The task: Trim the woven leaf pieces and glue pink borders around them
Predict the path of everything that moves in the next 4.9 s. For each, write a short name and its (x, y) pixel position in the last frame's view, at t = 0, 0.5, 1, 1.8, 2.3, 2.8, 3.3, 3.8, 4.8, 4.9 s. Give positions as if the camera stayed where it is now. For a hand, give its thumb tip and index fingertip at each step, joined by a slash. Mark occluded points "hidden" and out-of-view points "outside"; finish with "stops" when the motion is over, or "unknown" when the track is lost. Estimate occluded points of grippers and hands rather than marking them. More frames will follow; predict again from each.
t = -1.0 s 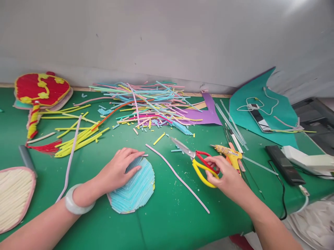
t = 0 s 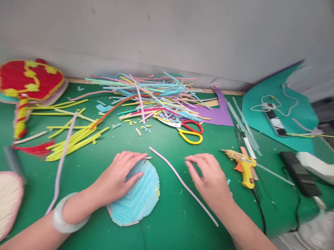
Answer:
yellow hot glue gun: (244, 162) (244, 161) (254, 163) (180, 160) (175, 161) (175, 160) (174, 162) stops
left hand: (141, 171)/(148, 156) (142, 171)/(147, 155) (141, 170)/(148, 157) (140, 170)/(147, 155) (141, 170)/(148, 155) (141, 170)/(147, 154) (141, 170)/(147, 155) (141, 170)/(149, 155) (137, 171)/(141, 163) (136, 172)/(138, 163)
right hand: (191, 163)/(188, 161) (240, 171)/(247, 171) (235, 175)/(233, 168) (172, 164)/(172, 176) (168, 164)/(168, 178) (167, 162)/(170, 179) (166, 166)/(169, 182) (163, 169)/(170, 181) stops

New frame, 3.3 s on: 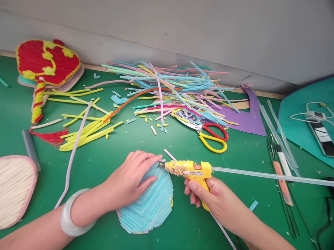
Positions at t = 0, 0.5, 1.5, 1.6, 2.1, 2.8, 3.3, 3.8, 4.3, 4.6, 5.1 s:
left hand: (154, 174)/(162, 158) (154, 174)/(164, 158) (150, 176)/(155, 167) (148, 177)/(152, 167) (160, 210)/(163, 177) (164, 211)/(160, 172) (164, 211)/(158, 172) unknown
right hand: (186, 178)/(185, 194) (182, 180)/(187, 193) (183, 180)/(188, 193) (183, 181)/(188, 194) (184, 181)/(187, 194) (186, 180)/(187, 195) (186, 179)/(188, 195) (185, 177)/(190, 194) (183, 176)/(189, 193) (182, 176)/(189, 191) (186, 179)/(194, 196)

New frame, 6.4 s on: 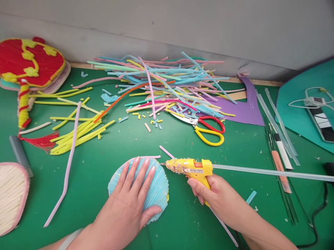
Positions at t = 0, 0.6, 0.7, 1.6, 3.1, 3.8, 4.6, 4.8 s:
yellow hot glue gun: (195, 169) (196, 170) (196, 170) (241, 169) (237, 165) stops
right hand: (186, 178)/(195, 193) (187, 181)/(197, 194) (187, 181)/(197, 194) (232, 171)/(236, 190) (163, 157)/(158, 162) (167, 160)/(159, 165) stops

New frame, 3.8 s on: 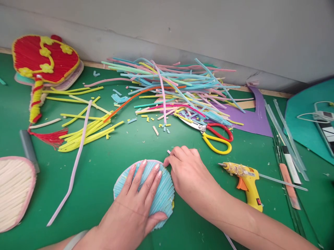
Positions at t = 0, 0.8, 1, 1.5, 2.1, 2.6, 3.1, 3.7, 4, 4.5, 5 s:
left hand: (169, 214)/(161, 175) (169, 214)/(161, 175) (169, 214)/(160, 175) (169, 216)/(168, 179) (169, 214)/(166, 179) (169, 215)/(165, 179) (169, 214)/(165, 179) (169, 214)/(165, 179) (170, 214)/(166, 178) (172, 208)/(164, 176) (162, 192)/(166, 179)

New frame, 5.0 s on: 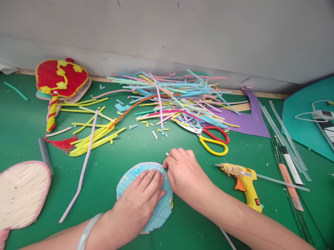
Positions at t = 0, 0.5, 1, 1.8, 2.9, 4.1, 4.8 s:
left hand: (161, 191)/(165, 180) (156, 185)/(165, 178) (159, 177)/(161, 174) (156, 182)/(162, 177) (155, 183)/(161, 177) (158, 173)/(162, 161) (158, 172)/(167, 159)

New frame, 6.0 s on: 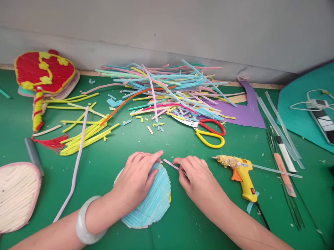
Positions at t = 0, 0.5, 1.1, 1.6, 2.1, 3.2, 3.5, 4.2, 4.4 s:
pale pink pipe cleaner: (176, 167) (168, 165) (167, 165) (167, 166) (163, 164) (169, 167) stops
right hand: (182, 169)/(172, 165) (181, 172)/(166, 165) (173, 168)/(165, 166) (173, 168)/(163, 165) (173, 169)/(163, 166) (175, 170)/(166, 168) (175, 169)/(164, 165) stops

